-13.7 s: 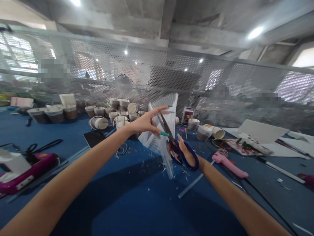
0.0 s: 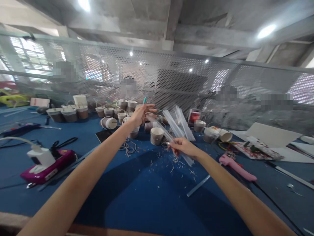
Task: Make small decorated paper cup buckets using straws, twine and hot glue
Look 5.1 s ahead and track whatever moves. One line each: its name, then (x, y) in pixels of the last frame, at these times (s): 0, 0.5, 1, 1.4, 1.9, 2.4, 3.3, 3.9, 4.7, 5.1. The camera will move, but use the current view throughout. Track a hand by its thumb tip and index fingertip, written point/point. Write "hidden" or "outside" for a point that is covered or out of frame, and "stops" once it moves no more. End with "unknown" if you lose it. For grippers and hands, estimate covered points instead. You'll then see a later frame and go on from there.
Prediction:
narrow translucent straw strip: (175, 143) (183, 129) (197, 114) (161, 150) (160, 163) stops
brown paper cup: (156, 136) (157, 136) (161, 135) (160, 136) (153, 140) (151, 141) (160, 149) stops
pink hot glue gun: (235, 167) (235, 167) (235, 167) (235, 167) (232, 156) (229, 145) (191, 156) stops
left hand: (150, 105)/(155, 108) (160, 138)/(158, 122) (161, 142)/(157, 124) (163, 141)/(158, 129) (154, 138)/(152, 135) (155, 142)/(156, 138) (162, 157)/(165, 146) (163, 158)/(166, 147) (162, 156)/(165, 147) (162, 154)/(165, 147)
right hand: (168, 146)/(169, 149) (178, 129)/(178, 132) (193, 129)/(195, 133) (172, 156)/(174, 155) (203, 148)/(213, 140) (221, 143)/(233, 148) (182, 159)/(183, 166) (182, 160)/(184, 165) (181, 161)/(184, 169) (182, 161)/(182, 168)

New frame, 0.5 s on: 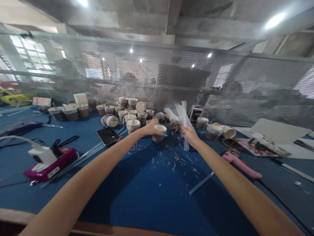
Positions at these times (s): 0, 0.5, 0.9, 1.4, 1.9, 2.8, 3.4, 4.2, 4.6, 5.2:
narrow translucent straw strip: (185, 126) (200, 110) (162, 147) (162, 161) stops
brown paper cup: (159, 133) (162, 133) (161, 134) (155, 138) (152, 138) (162, 146) stops
pink hot glue gun: (239, 165) (239, 165) (239, 165) (237, 153) (234, 142) (194, 153) stops
left hand: (162, 135)/(160, 119) (163, 139)/(159, 121) (165, 139)/(159, 127) (155, 135)/(154, 132) (157, 139)/(157, 136) (164, 154)/(167, 143) (165, 155)/(168, 144) stops
right hand: (180, 126)/(180, 129) (196, 126)/(198, 130) (174, 154)/(176, 152) (206, 145)/(217, 137) (225, 140)/(238, 145) (185, 157)/(186, 163) (185, 157)/(186, 163) (183, 159)/(186, 167) (184, 159)/(185, 166) unknown

